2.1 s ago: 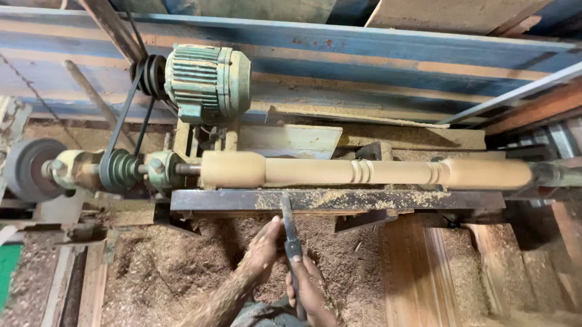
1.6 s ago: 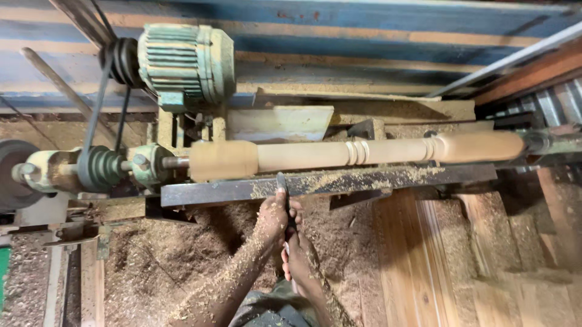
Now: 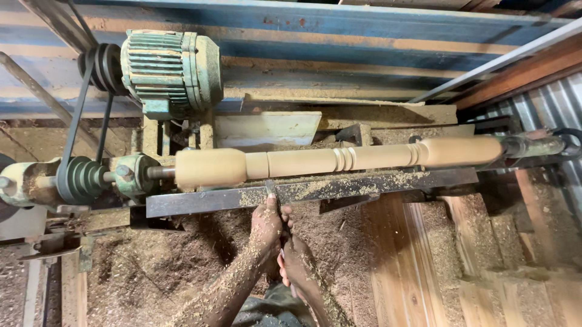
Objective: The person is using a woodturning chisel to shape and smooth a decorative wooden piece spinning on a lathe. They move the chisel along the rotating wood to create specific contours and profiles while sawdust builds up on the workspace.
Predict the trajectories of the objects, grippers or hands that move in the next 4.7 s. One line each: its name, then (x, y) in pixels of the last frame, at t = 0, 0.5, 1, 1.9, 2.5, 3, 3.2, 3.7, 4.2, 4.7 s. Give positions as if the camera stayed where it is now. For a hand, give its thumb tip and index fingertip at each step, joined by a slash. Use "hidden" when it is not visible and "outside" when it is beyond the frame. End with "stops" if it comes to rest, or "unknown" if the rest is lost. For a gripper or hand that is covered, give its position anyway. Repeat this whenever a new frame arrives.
narrow dark metal turning chisel: (283, 236) (278, 239) (273, 239) (280, 235) (276, 236) (281, 232) (280, 233) (280, 234) (264, 256) (265, 244)
left hand: (271, 196)/(281, 207) (272, 199)/(283, 207) (272, 198)/(284, 209) (268, 199)/(280, 204) (267, 199)/(279, 202) (266, 202)/(280, 204) (267, 200)/(280, 210) (266, 198)/(281, 209) (238, 239)/(258, 248) (254, 209)/(268, 217)
right hand: (289, 244)/(284, 245) (280, 244)/(266, 254) (276, 246)/(269, 241) (284, 239)/(277, 263) (281, 243)/(273, 265) (285, 236)/(277, 259) (286, 236)/(271, 247) (285, 234)/(274, 247) (266, 265)/(267, 272) (267, 254)/(258, 271)

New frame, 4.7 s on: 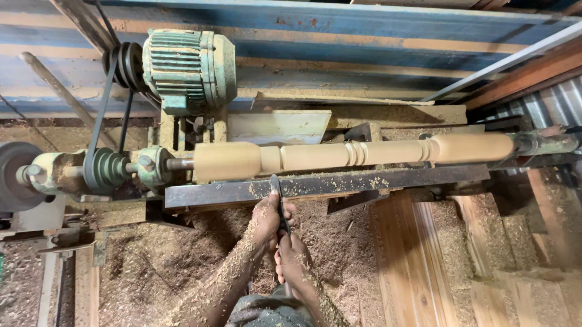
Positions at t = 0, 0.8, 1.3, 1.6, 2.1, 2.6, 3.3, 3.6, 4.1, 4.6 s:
narrow dark metal turning chisel: (283, 227) (281, 228) (280, 228) (283, 228) (282, 229) (282, 225) (270, 225) (271, 222) (273, 215) (274, 222)
left hand: (272, 194)/(286, 201) (272, 191)/(285, 201) (272, 192)/(283, 195) (275, 190)/(286, 199) (274, 192)/(283, 190) (270, 188)/(285, 196) (271, 186)/(281, 199) (266, 181)/(278, 192) (267, 180)/(280, 190) (278, 185)/(285, 189)
right hand: (284, 237)/(275, 254) (283, 239)/(281, 236) (283, 240)/(271, 259) (285, 242)/(274, 260) (284, 237)/(275, 244) (283, 233)/(276, 244) (266, 233)/(252, 249) (267, 244)/(261, 240) (276, 228)/(266, 240) (279, 237)/(276, 239)

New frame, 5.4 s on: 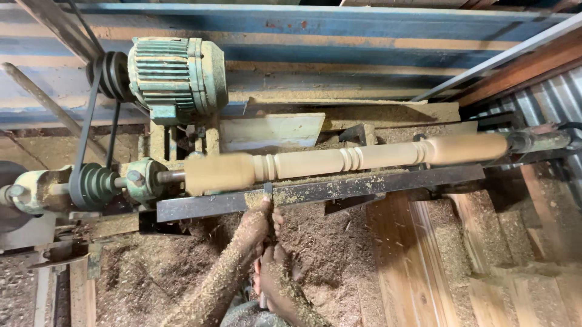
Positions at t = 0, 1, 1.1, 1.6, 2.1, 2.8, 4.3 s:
narrow dark metal turning chisel: (268, 241) (270, 240) (271, 239) (272, 239) (272, 240) (275, 238) (287, 273)
left hand: (265, 199)/(278, 212) (264, 199)/(276, 208) (266, 200)/(276, 209) (262, 199)/(275, 208) (264, 198)/(276, 210) (261, 202)/(277, 206) (243, 273)/(261, 283)
right hand: (264, 261)/(264, 263) (270, 252)/(256, 273) (272, 252)/(257, 264) (276, 248)/(268, 271) (274, 252)/(263, 274) (276, 245)/(262, 259) (280, 292)/(287, 281)

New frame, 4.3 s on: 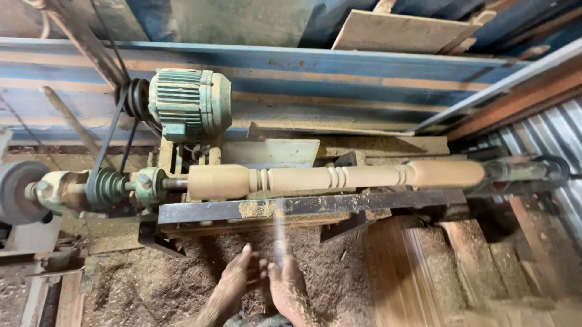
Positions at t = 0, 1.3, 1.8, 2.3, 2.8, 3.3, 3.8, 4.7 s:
narrow dark metal turning chisel: (282, 253) (254, 244) (288, 304) (253, 203) (233, 188) (233, 188) hidden hidden
wide flat chisel with wooden handle: hidden hidden (42, 172) (42, 172) (192, 203) (85, 295) (237, 224) (256, 205)
left hand: (244, 247)/(258, 260) (246, 219)/(255, 223) (228, 223)/(250, 229) (187, 211)/(181, 202) (199, 174)/(184, 152) (48, 284)/(58, 273) (223, 221)/(244, 224) (244, 205)/(254, 215)
right hand: (274, 264)/(281, 258) (250, 254)/(242, 268) (251, 270)/(257, 264) (246, 218)/(255, 195) (209, 235)/(214, 236) (143, 302)/(137, 302) (251, 244)/(252, 224) (266, 232)/(278, 211)

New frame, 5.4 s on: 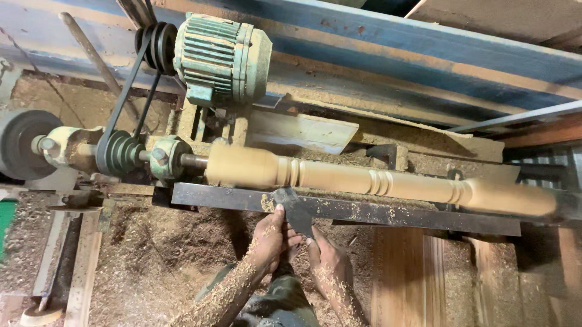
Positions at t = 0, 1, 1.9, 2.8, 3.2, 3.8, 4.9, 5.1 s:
wide flat chisel with wooden handle: (309, 236) (293, 239) (309, 240) (330, 228) (321, 234) (317, 242) (330, 225) (331, 221)
left hand: (279, 208)/(290, 219) (272, 208)/(284, 224) (281, 210)/(293, 225) (295, 206)/(303, 222) (295, 207)/(298, 229) (295, 206)/(304, 227) (297, 205)/(301, 226) (298, 205)/(306, 222)
right hand: (311, 241)/(314, 223) (300, 252)/(308, 234) (313, 247)/(317, 229) (330, 249)/(330, 230) (316, 252)/(325, 227) (292, 267)/(318, 243) (333, 239)/(336, 227) (334, 239)/(333, 222)

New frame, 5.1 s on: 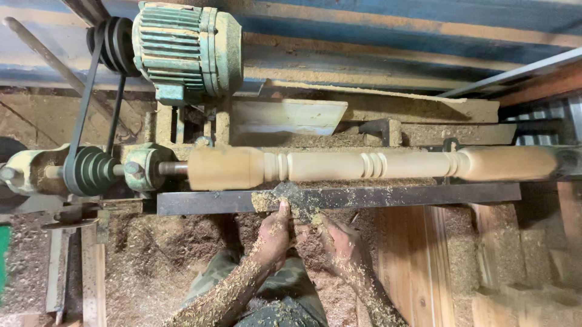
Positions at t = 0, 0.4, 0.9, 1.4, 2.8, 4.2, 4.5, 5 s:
wide flat chisel with wooden handle: (315, 220) (302, 233) (291, 244) (293, 242) (293, 238) (288, 243) (286, 243) (301, 244)
left hand: (283, 204)/(295, 220) (278, 202)/(283, 223) (282, 216)/(297, 228) (280, 215)/(293, 224) (284, 229)/(289, 233) (281, 229)/(288, 235) (281, 231)/(288, 237) (295, 231)/(302, 238)
right hand: (327, 233)/(324, 215) (303, 248)/(312, 229) (288, 255)/(299, 238) (293, 253)/(303, 237) (291, 254)/(301, 238) (280, 255)/(292, 241) (275, 258)/(290, 242) (295, 255)/(306, 238)

